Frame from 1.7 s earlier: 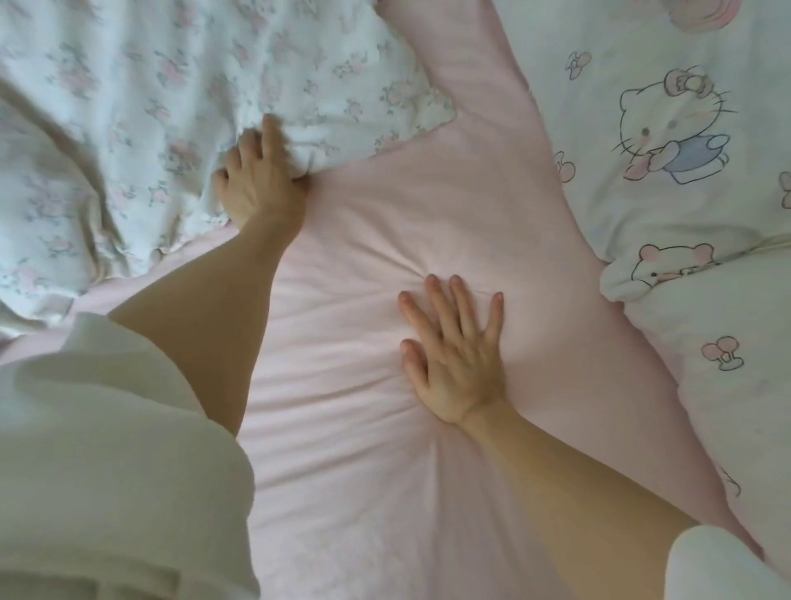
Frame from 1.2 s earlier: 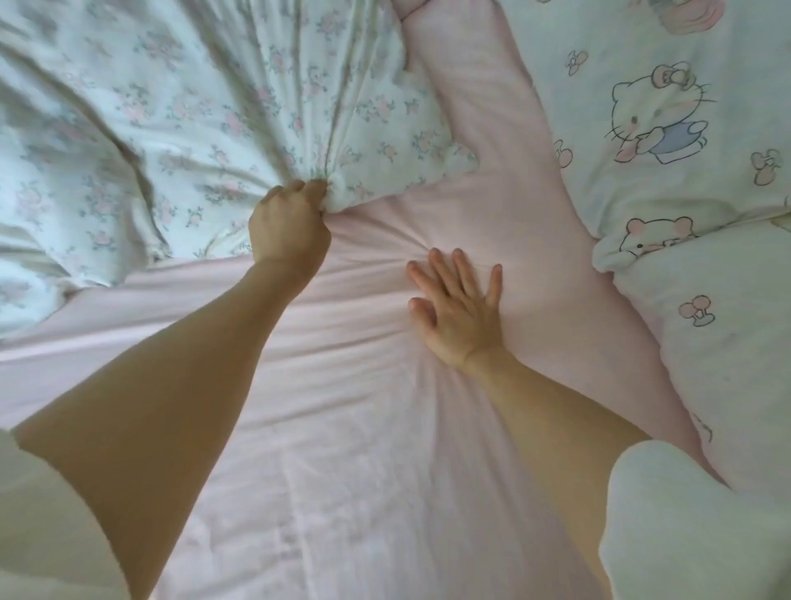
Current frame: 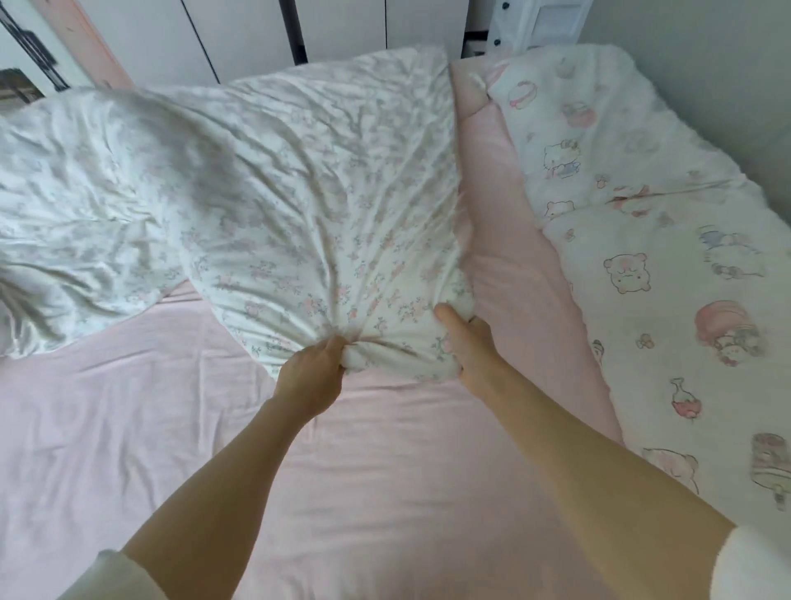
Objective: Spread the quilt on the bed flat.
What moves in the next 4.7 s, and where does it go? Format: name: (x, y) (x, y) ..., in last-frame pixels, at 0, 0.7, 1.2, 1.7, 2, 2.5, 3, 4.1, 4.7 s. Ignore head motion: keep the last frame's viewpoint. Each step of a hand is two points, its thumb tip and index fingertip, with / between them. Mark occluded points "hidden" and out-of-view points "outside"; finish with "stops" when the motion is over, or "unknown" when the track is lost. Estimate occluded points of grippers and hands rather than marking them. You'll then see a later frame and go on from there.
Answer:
white floral quilt: (278, 198) (275, 411) (175, 527) outside outside (464, 520) (389, 487) (175, 410) (175, 410)
left hand: (337, 354)/(341, 343) outside outside outside outside outside outside outside outside
right hand: (432, 311)/(430, 315) outside outside outside outside outside outside outside outside

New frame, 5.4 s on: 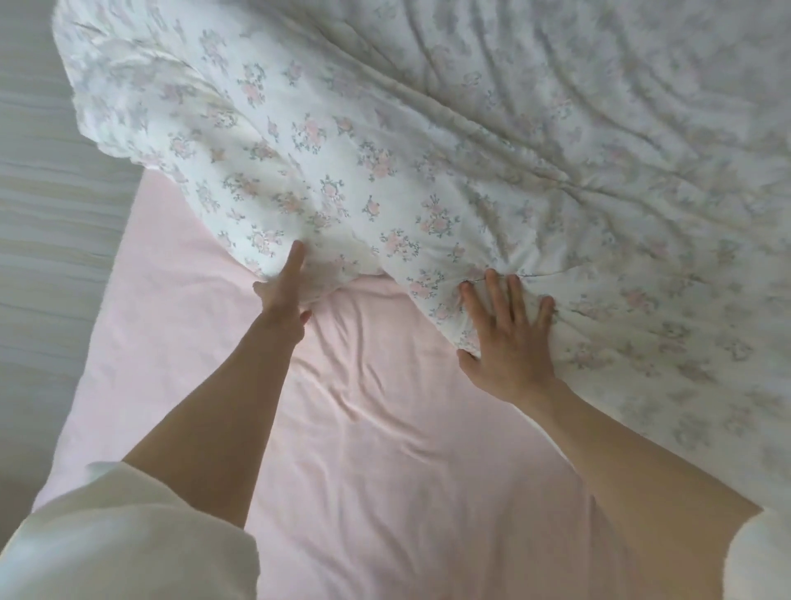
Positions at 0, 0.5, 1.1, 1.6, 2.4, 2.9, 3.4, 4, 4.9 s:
white floral quilt: (531, 161) (564, 148) hidden outside (202, 372) (21, 388) (396, 200) (77, 330) (163, 226)
left hand: (301, 239)/(284, 274) (302, 275)/(293, 284) outside outside outside/(8, 597) outside (234, 448)/(272, 422) outside (57, 457)/(85, 443)
right hand: (465, 357)/(470, 290) (471, 355)/(483, 289) outside/(274, 536) outside (109, 589)/(142, 537) (118, 477)/(133, 453) (221, 352)/(256, 332) (53, 463)/(98, 405) (57, 398)/(100, 354)

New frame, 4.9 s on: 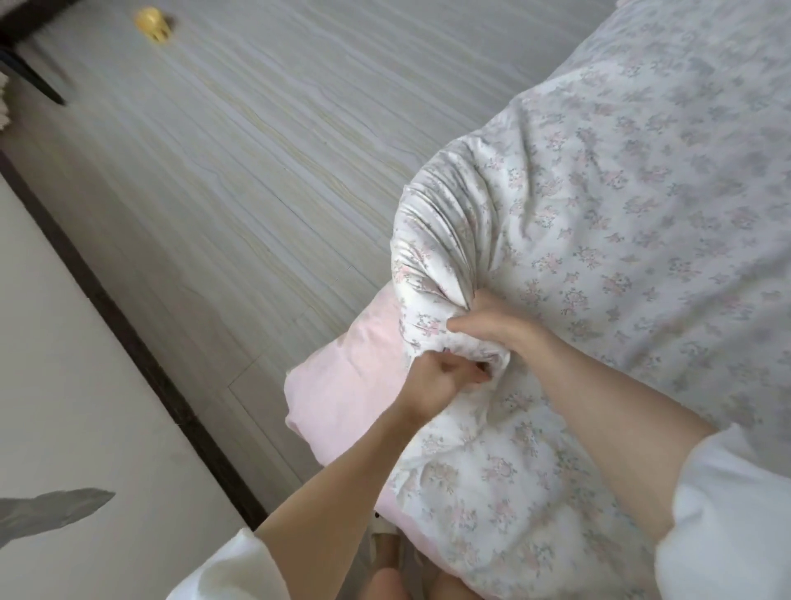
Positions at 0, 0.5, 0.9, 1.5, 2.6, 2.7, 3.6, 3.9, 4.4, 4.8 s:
white floral quilt: (618, 260) (689, 262) (697, 275) (649, 246) (509, 309) (514, 316) (496, 325) (500, 348) (570, 383) (694, 425)
left hand: (480, 377)/(491, 377) (456, 319)/(464, 348) (452, 326)/(456, 330) (271, 188)/(263, 185) (315, 363)/(321, 365) (321, 352)/(323, 360) (278, 356)/(276, 353) (345, 401)/(363, 371) (437, 425)/(460, 385) (488, 443)/(478, 430)
right hand: (446, 324)/(464, 305) (523, 331)/(519, 312) (563, 324)/(571, 347) (354, 236)/(370, 261) (350, 414)/(364, 386) (352, 409)/(366, 380) (354, 383)/(361, 361) (346, 444)/(354, 418) (503, 442)/(516, 405) (548, 522)/(540, 515)

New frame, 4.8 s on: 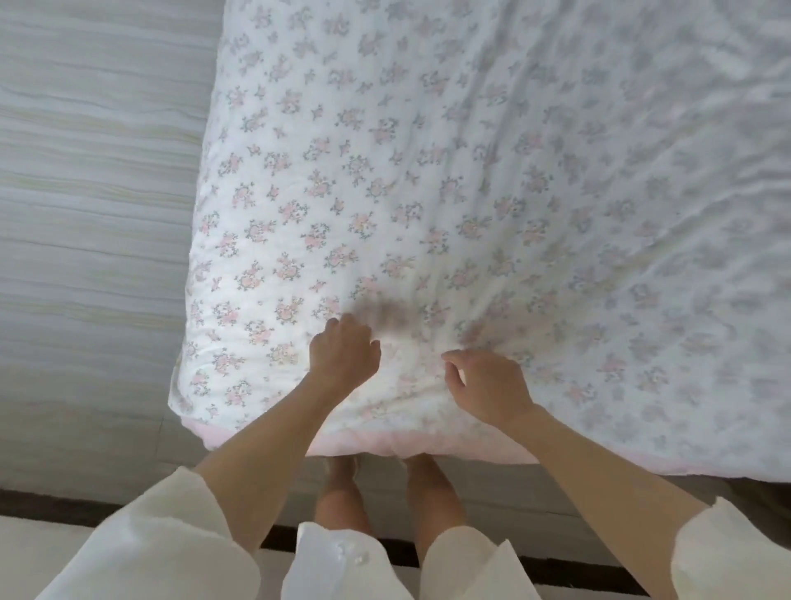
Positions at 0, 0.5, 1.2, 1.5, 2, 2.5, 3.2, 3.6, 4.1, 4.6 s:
white floral quilt: (507, 210) (547, 214) (584, 256) (608, 264) (607, 277) (658, 267) (773, 260) outside outside outside
left hand: (374, 337)/(364, 332) (477, 358)/(489, 318) (549, 401)/(544, 387) (556, 409)/(556, 408) (599, 433)/(604, 411) (645, 435)/(643, 424) (785, 385)/(774, 338) outside outside outside
right hand: (450, 362)/(447, 361) (556, 407)/(546, 372) (608, 377)/(597, 350) (649, 414)/(633, 405) (700, 423)/(686, 411) (723, 450)/(696, 438) outside outside outside outside

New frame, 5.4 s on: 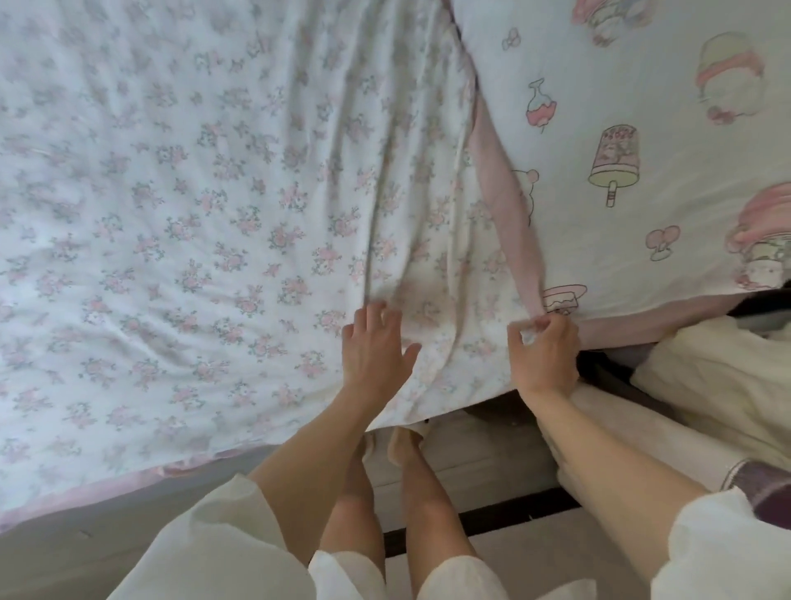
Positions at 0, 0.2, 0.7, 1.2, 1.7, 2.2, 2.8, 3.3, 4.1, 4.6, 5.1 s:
white floral quilt: (247, 229) (272, 236) (313, 221) (307, 204) (307, 200) (327, 208) (355, 182) (371, 171) (382, 136) (392, 132) (373, 151)
left hand: (416, 341)/(395, 312) (448, 345)/(422, 314) (482, 327)/(474, 322) (455, 322)/(458, 300) (430, 348)/(429, 306) (446, 340)/(450, 307) (519, 283)/(546, 267) (529, 290)/(552, 268) (537, 309)/(535, 297) (556, 302)/(550, 292) (546, 337)/(568, 314)
right hand: (515, 325)/(540, 324) (516, 335)/(537, 339) (587, 345)/(586, 361) (598, 365)/(597, 367) (507, 377)/(498, 379) (557, 413)/(556, 408) (555, 350)/(549, 342) (612, 376)/(610, 375) (593, 389)/(600, 372) (525, 363)/(534, 349) (538, 401)/(532, 393)

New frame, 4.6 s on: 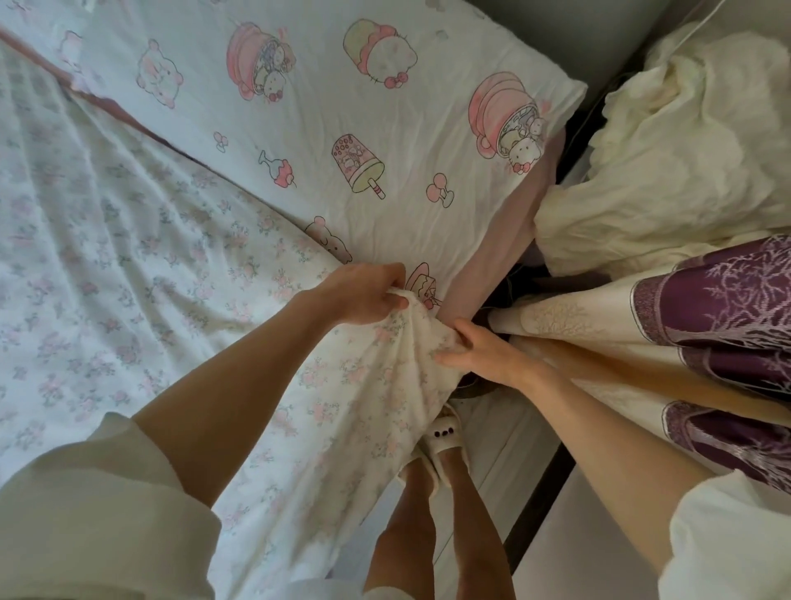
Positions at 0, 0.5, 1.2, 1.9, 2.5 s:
white floral quilt: (161, 291) (169, 309) (124, 432) (107, 516) outside
left hand: (405, 294)/(396, 290) (431, 319)/(432, 287) (302, 414)/(244, 396) outside outside
right hand: (426, 355)/(428, 337) (474, 365)/(467, 362) (319, 387)/(286, 357) (262, 552)/(213, 537) outside

